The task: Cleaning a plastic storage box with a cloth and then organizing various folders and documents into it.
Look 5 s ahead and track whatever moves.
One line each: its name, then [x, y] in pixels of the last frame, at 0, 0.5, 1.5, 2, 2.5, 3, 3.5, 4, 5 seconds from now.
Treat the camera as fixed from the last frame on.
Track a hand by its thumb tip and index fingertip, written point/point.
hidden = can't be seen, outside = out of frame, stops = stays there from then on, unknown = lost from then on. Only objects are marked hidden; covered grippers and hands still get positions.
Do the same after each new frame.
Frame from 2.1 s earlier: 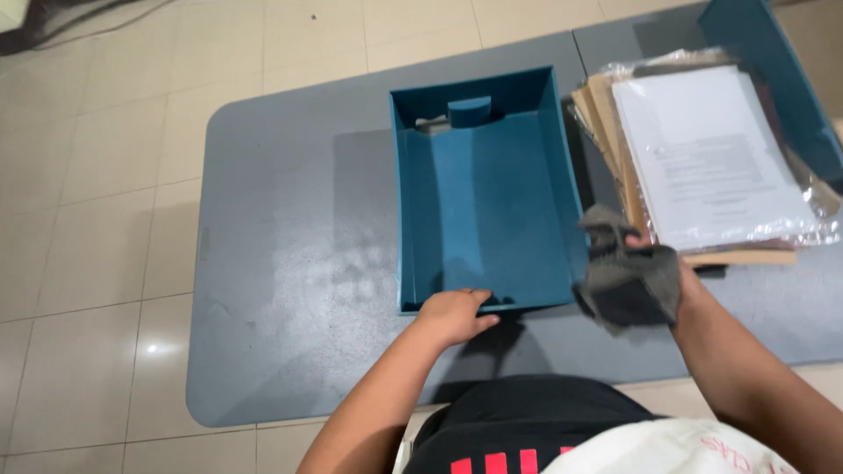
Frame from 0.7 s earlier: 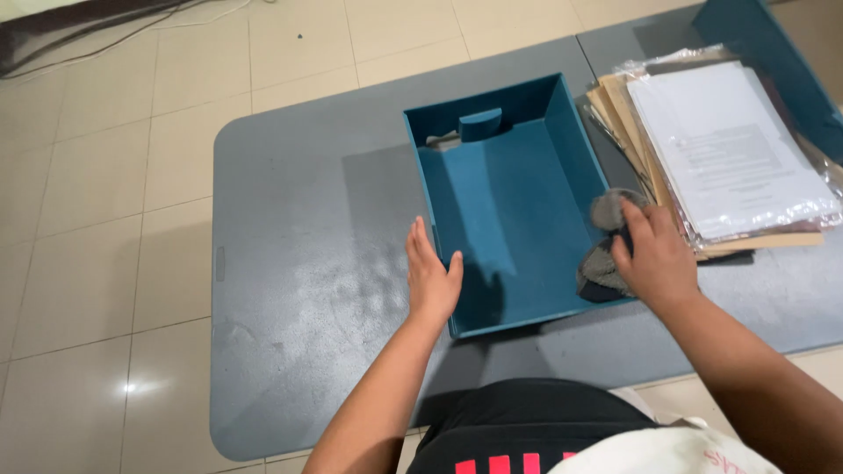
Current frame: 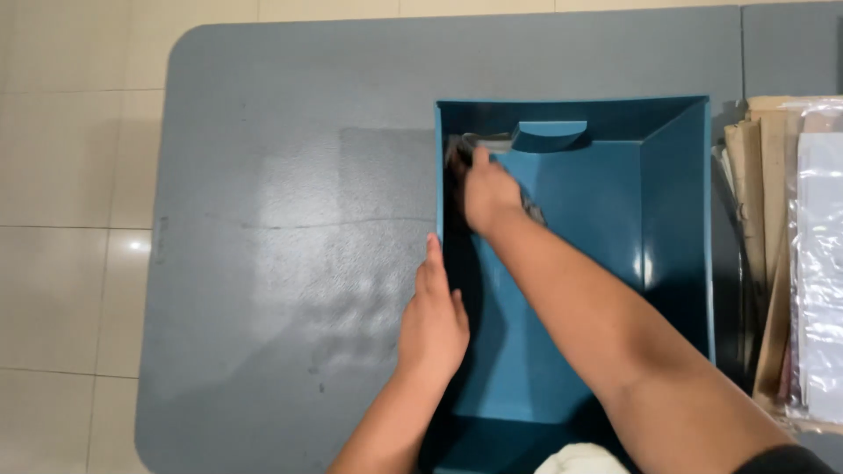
teal plastic storage box: [569, 283] [539, 258] [445, 392] stops
gray cleaning cloth: [477, 178] [457, 179] [568, 390] [677, 419] [650, 430] stops
printed papers in clear plastic sleeve: outside outside outside outside outside [821, 302] [817, 365] [389, 334] [454, 312]
left hand: [457, 294]/[425, 236] [436, 283]/[409, 227] [435, 310]/[418, 264] [698, 399]/[710, 374] [726, 333]/[700, 305] [758, 338]/[715, 300] [762, 445]/[758, 365] [300, 340]/[285, 297] [415, 367]/[408, 316]
right hand: [477, 186]/[478, 170] [458, 177]/[466, 157] [561, 370]/[566, 334] [681, 411]/[710, 371] outside outside outside [480, 375]/[502, 304] [487, 375]/[507, 330]

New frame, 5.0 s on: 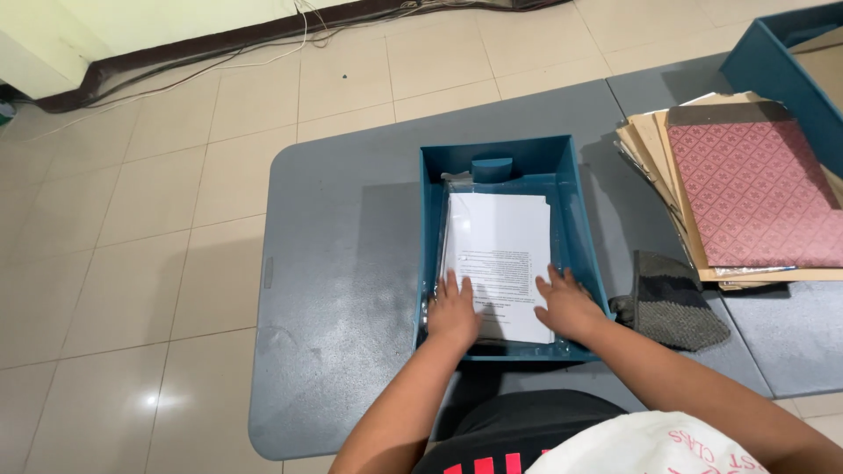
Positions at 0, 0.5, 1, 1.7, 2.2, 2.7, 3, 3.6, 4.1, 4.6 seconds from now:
printed papers in clear plastic sleeve: [498, 263] [517, 263] [603, 325] stops
pink patterned folder: [753, 187] [753, 187] [753, 187] [678, 205] [661, 195] [510, 255] [510, 267] [502, 210] stops
colorful floral packet: hidden hidden hidden [743, 209] [743, 209] [743, 209] [743, 209] [743, 209] [694, 219] [688, 235]
left hand: [479, 316]/[464, 277] [512, 317]/[497, 302] [665, 249]/[654, 232] [656, 224]/[643, 228] [664, 224]/[652, 202] [479, 279]/[463, 264] [490, 293]/[452, 267] [563, 257]/[524, 214] [686, 239]/[649, 218] [690, 247]/[682, 232]
right hand: [537, 306]/[542, 272] [563, 307]/[561, 286] [720, 235]/[716, 216] [792, 232]/[794, 213] [757, 225]/[744, 220] [568, 289]/[583, 248] [558, 301]/[577, 263] [592, 269]/[618, 219] [753, 232]/[784, 209] [793, 233]/[808, 215]

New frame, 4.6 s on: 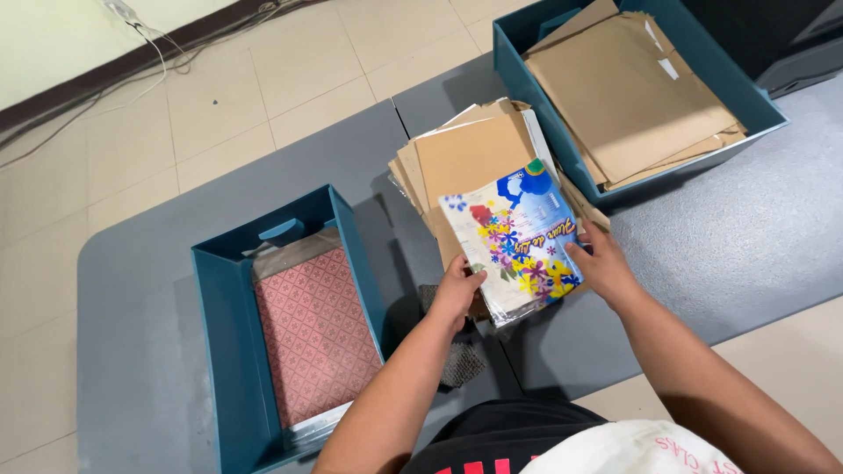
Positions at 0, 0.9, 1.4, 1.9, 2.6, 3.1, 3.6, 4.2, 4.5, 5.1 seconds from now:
colorful floral packet: [514, 242] [347, 295] [338, 341] [313, 345] [313, 345] [313, 345] [313, 345] hidden hidden hidden
manila folder with white tab: [485, 169] [485, 169] [485, 169] [485, 169] [499, 220] [479, 231] [316, 303] [314, 334] stops
tan folder with printed label: hidden hidden hidden hidden hidden [553, 186] [553, 186] [553, 186] [553, 186] [499, 206]
left hand: [485, 271]/[482, 255] [305, 331]/[296, 308] [319, 335]/[288, 313] [347, 308]/[326, 275] [462, 260]/[444, 252] [439, 271]/[431, 251] [297, 347]/[276, 328] [316, 350]/[274, 326] [328, 326]/[284, 297] [471, 268]/[456, 252]
right hand: [568, 245]/[586, 220] [374, 298]/[369, 262] [364, 329]/[364, 303] [389, 311]/[385, 279] [561, 253]/[576, 218] [545, 236]/[543, 223] [376, 312]/[376, 282] [367, 328]/[379, 299] [371, 314]/[373, 272] [545, 248]/[566, 207]

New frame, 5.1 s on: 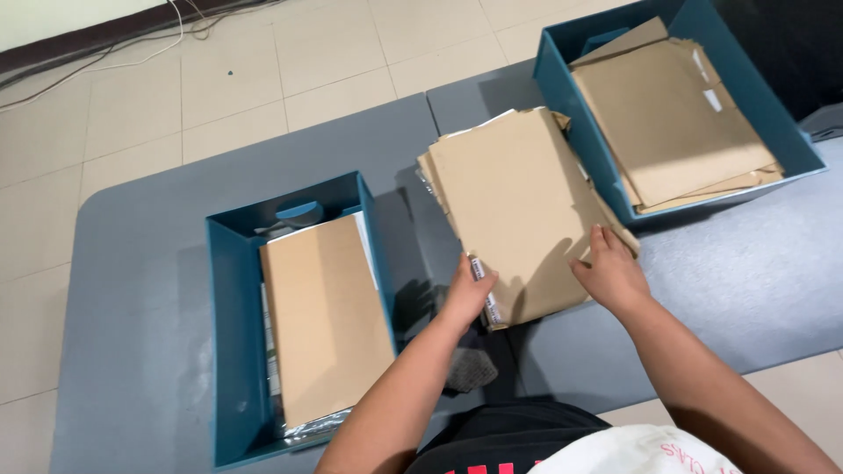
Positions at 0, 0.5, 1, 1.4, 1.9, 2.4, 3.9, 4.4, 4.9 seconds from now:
tan folder with printed label: [520, 215] [512, 231] [443, 225] [344, 285] [341, 312] [331, 322] [331, 322] [331, 322] hidden
manila folder with white tab: hidden hidden [566, 206] [566, 206] [566, 206] [566, 206] [505, 209] [348, 274] [343, 311]
left hand: [497, 273]/[481, 256] [484, 272]/[480, 256] [388, 289]/[380, 260] [302, 338]/[279, 310] [319, 349]/[275, 316] [356, 317]/[320, 280] [471, 271]/[464, 241] [293, 345]/[293, 318] [305, 363]/[284, 342]
right hand: [573, 261]/[598, 223] [580, 257]/[603, 225] [518, 254]/[528, 219] [392, 312]/[392, 270] [391, 329]/[391, 294] [395, 311]/[392, 273] [592, 244]/[602, 220] [407, 291]/[428, 250] [386, 332]/[388, 293]

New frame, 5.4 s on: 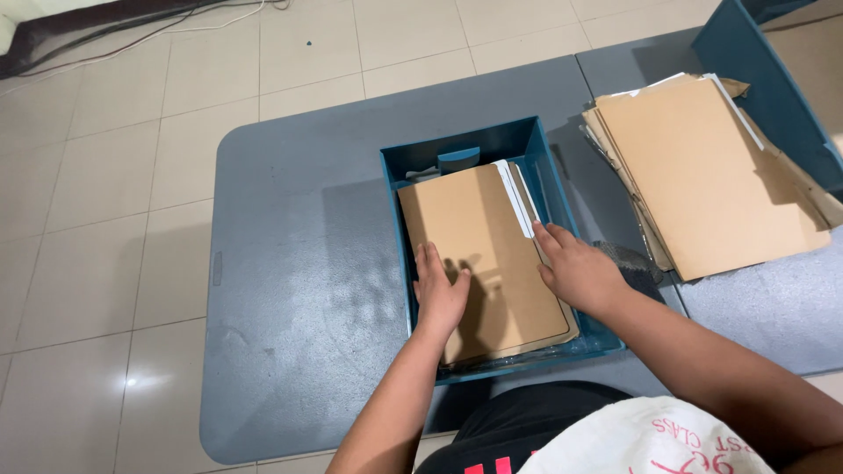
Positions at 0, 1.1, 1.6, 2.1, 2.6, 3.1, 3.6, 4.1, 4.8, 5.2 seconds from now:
manila folder with white tab: [485, 263] [467, 270] [467, 270] [467, 270] hidden hidden hidden hidden hidden hidden
manila folder with white tab: [709, 176] [689, 185] [706, 203] [628, 178] [496, 267] [486, 265] [481, 276] stops
manila folder with white tab: hidden hidden hidden [704, 180] [704, 180] [704, 180] [704, 180] [662, 195] [672, 190] [511, 209]
left hand: [466, 271]/[426, 243] [629, 232]/[610, 225] [639, 233]/[628, 219] [557, 233]/[536, 201] [436, 289]/[408, 265] [467, 274]/[431, 241] [602, 251]/[575, 208] [613, 249]/[581, 239] [605, 231]/[579, 206] [458, 282]/[426, 262]
right hand: [541, 268]/[540, 221] [760, 233]/[776, 201] [776, 229]/[757, 213] [710, 220]/[691, 187] [555, 267]/[565, 227] [544, 278]/[547, 238] [629, 241]/[653, 200] [726, 240]/[742, 207] [729, 223]/[720, 191] [577, 261]/[594, 209]

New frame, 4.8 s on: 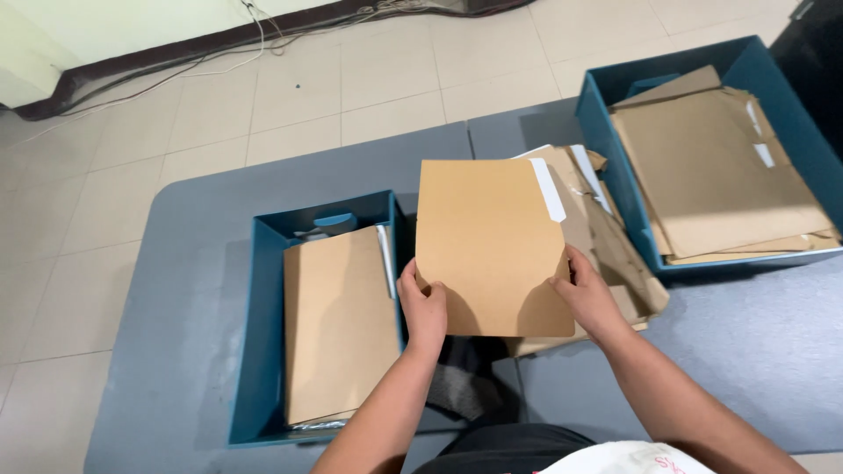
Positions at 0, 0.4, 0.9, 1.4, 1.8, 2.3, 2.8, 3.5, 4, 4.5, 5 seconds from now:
manila folder with white tab: [491, 248] [349, 262] [351, 313] [329, 318] [329, 318] [329, 318] [329, 318] [329, 318] [329, 318] hidden hidden
worn brown envelope: [586, 237] [586, 237] [586, 237] [586, 237] [586, 237] [526, 243] [527, 246] [440, 261] [363, 320] [364, 308] [342, 318]
left hand: [437, 283]/[417, 258] [314, 325]/[291, 305] [335, 352]/[312, 335] [352, 317]/[323, 288] [474, 290]/[443, 252] [497, 280]/[492, 280] [493, 286]/[490, 259] [367, 319]/[371, 281] [310, 346]/[310, 336] [320, 343]/[297, 321] [312, 352]/[287, 322]
right hand: [549, 279]/[551, 246] [407, 311]/[428, 263] [382, 341]/[396, 304] [375, 317]/[382, 273] [503, 293]/[527, 245] [576, 300]/[588, 259] [591, 277]/[613, 241] [493, 273]/[505, 241] [370, 298]/[380, 276] [390, 305]/[409, 260] [361, 314]/[359, 271]

